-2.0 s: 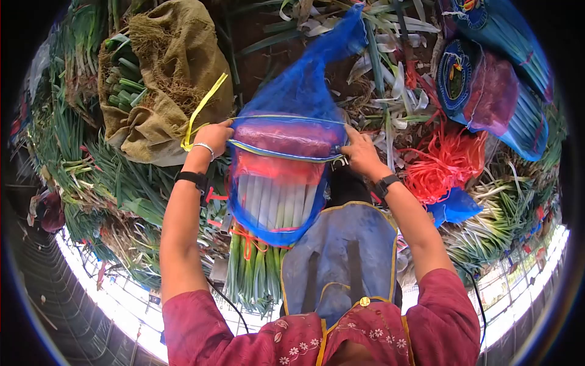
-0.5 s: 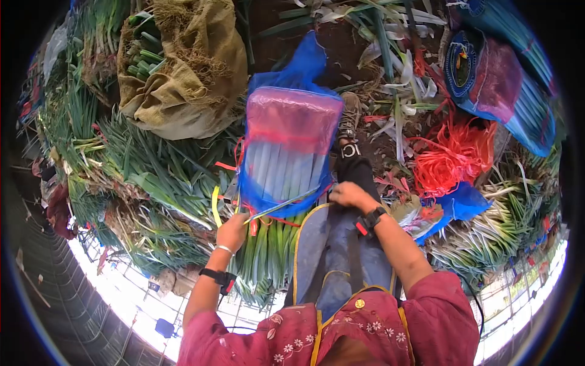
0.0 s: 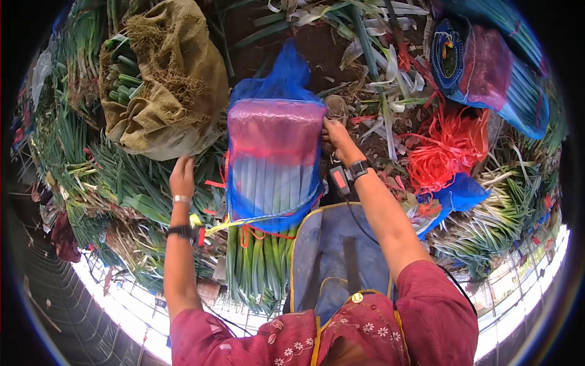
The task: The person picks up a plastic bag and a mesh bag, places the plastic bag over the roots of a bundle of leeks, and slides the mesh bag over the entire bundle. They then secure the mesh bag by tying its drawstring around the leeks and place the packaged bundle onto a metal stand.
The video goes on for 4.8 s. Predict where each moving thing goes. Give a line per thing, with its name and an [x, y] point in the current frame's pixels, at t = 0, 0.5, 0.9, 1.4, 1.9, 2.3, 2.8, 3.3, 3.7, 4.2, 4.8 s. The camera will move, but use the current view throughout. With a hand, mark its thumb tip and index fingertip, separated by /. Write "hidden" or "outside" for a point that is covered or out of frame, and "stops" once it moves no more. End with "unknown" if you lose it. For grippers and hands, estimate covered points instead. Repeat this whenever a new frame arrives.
blue mesh bag: [276, 146] [276, 144] [275, 148] [275, 146] [274, 147] [276, 149] [273, 164] [275, 162] [274, 165] [272, 165] [260, 172]
left hand: [190, 164]/[190, 157] [228, 135]/[226, 139] [219, 187]/[217, 186] [227, 137]/[229, 142] [227, 137]/[233, 146] [225, 140]/[221, 146] [225, 169]/[219, 172] [232, 189]/[226, 191] [234, 191]/[229, 191] [254, 209]/[250, 200] [253, 255]/[235, 249]
right hand: [323, 117]/[321, 125] [325, 146]/[326, 152] [328, 189]/[331, 187] [320, 138]/[315, 144] [318, 134]/[312, 140] [327, 155]/[328, 155] [329, 190]/[329, 190] [334, 163]/[335, 164] [326, 188]/[327, 190] [294, 210]/[294, 201] [267, 219]/[266, 214]

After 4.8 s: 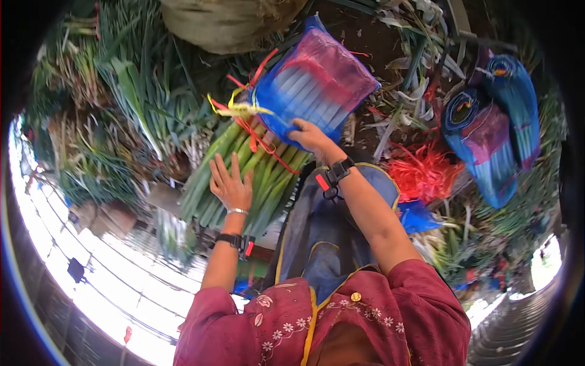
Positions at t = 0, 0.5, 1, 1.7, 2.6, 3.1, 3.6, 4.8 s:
blue mesh bag: [311, 90] [293, 94] [291, 93] [283, 104] [276, 107] [289, 107] [284, 110] [242, 147]
left hand: [248, 170]/[233, 154] [246, 162]/[235, 151] [284, 137]/[276, 132] [265, 155]/[262, 153] [251, 162]/[259, 160] [229, 190]/[204, 181] [231, 187]/[209, 179] [198, 197]/[200, 193]
right hand: [289, 136]/[287, 132] [277, 134]/[281, 130] [284, 126]/[286, 123] [267, 145]/[269, 146] [253, 167]/[260, 163] [263, 155]/[255, 151] [258, 157]/[256, 155] [231, 174]/[247, 162]

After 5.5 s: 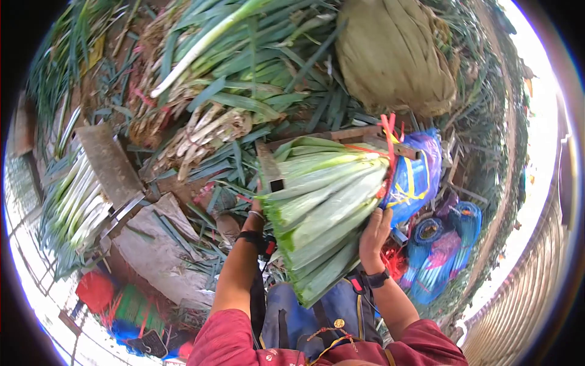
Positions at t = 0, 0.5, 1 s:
blue mesh bag: [413, 176] [441, 187] [487, 202]
bundle of leeks: [346, 201] [336, 199] [380, 220]
metal stand: [320, 140] [337, 146] [383, 201]
left hand: [261, 185]/[278, 190] [266, 212]/[282, 213] [318, 267]/[331, 255]
right hand: [379, 210]/[377, 212] [408, 218]/[401, 220] [482, 228]/[463, 226]

